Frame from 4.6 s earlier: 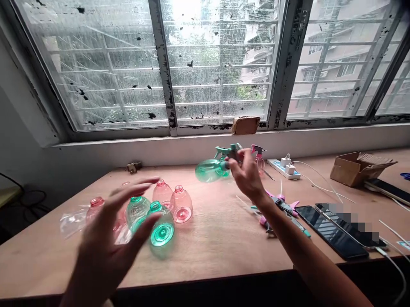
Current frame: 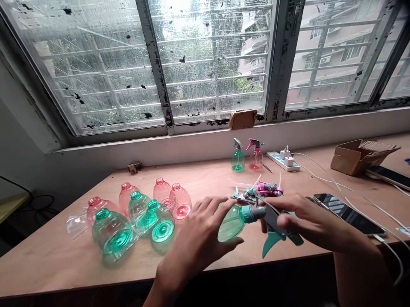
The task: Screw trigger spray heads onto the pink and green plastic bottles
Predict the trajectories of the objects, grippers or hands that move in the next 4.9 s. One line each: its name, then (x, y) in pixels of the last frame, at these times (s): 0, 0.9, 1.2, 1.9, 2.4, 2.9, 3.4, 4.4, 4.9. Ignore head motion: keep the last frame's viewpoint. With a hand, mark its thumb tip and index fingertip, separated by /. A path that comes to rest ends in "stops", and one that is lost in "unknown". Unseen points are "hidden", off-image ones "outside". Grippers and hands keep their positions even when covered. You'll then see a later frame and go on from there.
green plastic bottle: (231, 223) (128, 246) (132, 238) stops
green and grey spray head: (272, 223) (277, 182) (255, 192) hidden hidden hidden hidden hidden hidden
green plastic bottle: (238, 160) (238, 160) (238, 160) (238, 160) (234, 154) (230, 224) (223, 260) (193, 241) (143, 165)
green and grey spray head: (237, 143) (237, 143) (237, 143) (237, 145) (235, 142) (254, 185) (273, 209) (331, 171) (265, 173)
left hand: (239, 242)/(242, 204) (128, 243)/(126, 213) (136, 232)/(133, 212) (130, 229)/(128, 199) (160, 228)/(161, 200) (233, 248)/(231, 201) (214, 266)/(226, 219) (180, 248)/(197, 198) (150, 173)/(114, 144)
right hand: (270, 221)/(261, 226) (279, 186)/(269, 181) (258, 196)/(246, 190) (232, 151)/(232, 146) (232, 144)/(234, 139) (266, 178)/(264, 186) (289, 210)/(276, 202) (328, 172)/(330, 168) (266, 175)/(262, 170)

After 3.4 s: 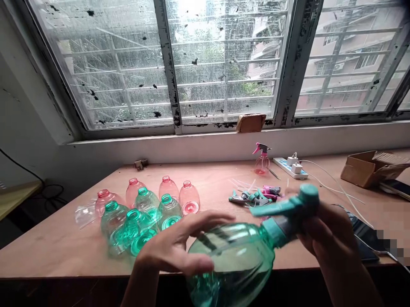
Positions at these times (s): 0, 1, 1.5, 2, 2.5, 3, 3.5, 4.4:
green plastic bottle: (232, 263) (202, 240) (152, 162) (157, 175) (156, 181) stops
green and grey spray head: (293, 213) (350, 180) (275, 178) (283, 191) hidden hidden hidden hidden
pink plastic bottle: (262, 165) (262, 165) (262, 165) (262, 165) (262, 165) (265, 166) (233, 203) hidden
pink and grey spray head: (261, 148) (261, 148) (261, 148) (261, 148) (261, 148) (262, 148) (263, 182) (318, 181)
left hand: (223, 268)/(234, 222) (189, 246)/(205, 198) (158, 171)/(126, 141) (160, 171)/(159, 168) (159, 167)/(158, 157) unknown
right hand: (301, 217)/(286, 208) (343, 181)/(346, 177) (274, 181)/(269, 176) (275, 189)/(267, 189) (266, 184)/(254, 176) (254, 147)/(257, 146) (255, 177)/(257, 190) (299, 195)/(288, 186)

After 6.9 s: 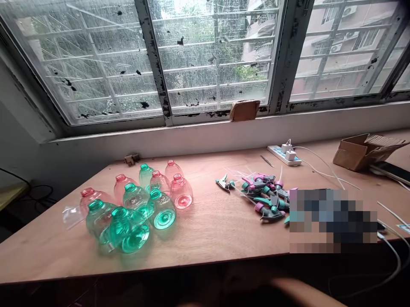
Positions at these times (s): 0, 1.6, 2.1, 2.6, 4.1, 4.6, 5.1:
green plastic bottle: (161, 210) (161, 210) (161, 210) (161, 210) (201, 214) stops
green and grey spray head: (272, 203) (272, 203) (272, 203) (272, 203) (257, 203) (259, 207) (277, 206)

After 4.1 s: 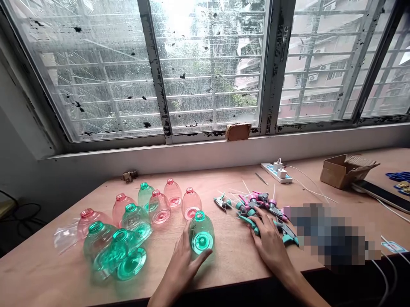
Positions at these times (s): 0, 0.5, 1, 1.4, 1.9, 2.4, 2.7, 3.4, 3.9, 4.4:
green plastic bottle: (201, 234) (201, 233) (200, 230) (201, 231) (203, 230) (215, 239) (215, 240) (216, 241) stops
green and grey spray head: (255, 222) (256, 226) (272, 224) (272, 226) (267, 226) (256, 227) (253, 233) (251, 232) (253, 234) (254, 235)
left hand: (206, 247)/(193, 219) (202, 246)/(192, 221) (199, 245)/(189, 217) (199, 245)/(191, 220) (200, 245)/(192, 218) (208, 259)/(205, 224) (208, 261)/(206, 226) (210, 255)/(198, 221) (211, 260)/(202, 224) (204, 247)/(200, 223)
right hand: (253, 225)/(246, 218) (252, 228)/(251, 221) (271, 221)/(263, 218) (270, 219)/(261, 218) (261, 224)/(259, 219) (253, 232)/(251, 222) (248, 238)/(245, 232) (248, 238)/(243, 231) (250, 242)/(247, 235) (251, 241)/(247, 235)

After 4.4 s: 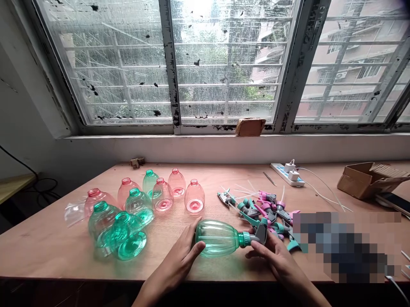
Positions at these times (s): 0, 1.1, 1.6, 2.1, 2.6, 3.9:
left hand: (204, 240)/(202, 216) (207, 253)/(202, 216) (204, 243)/(199, 215) (204, 241)/(198, 214) (205, 243)/(201, 216) (207, 248)/(201, 215)

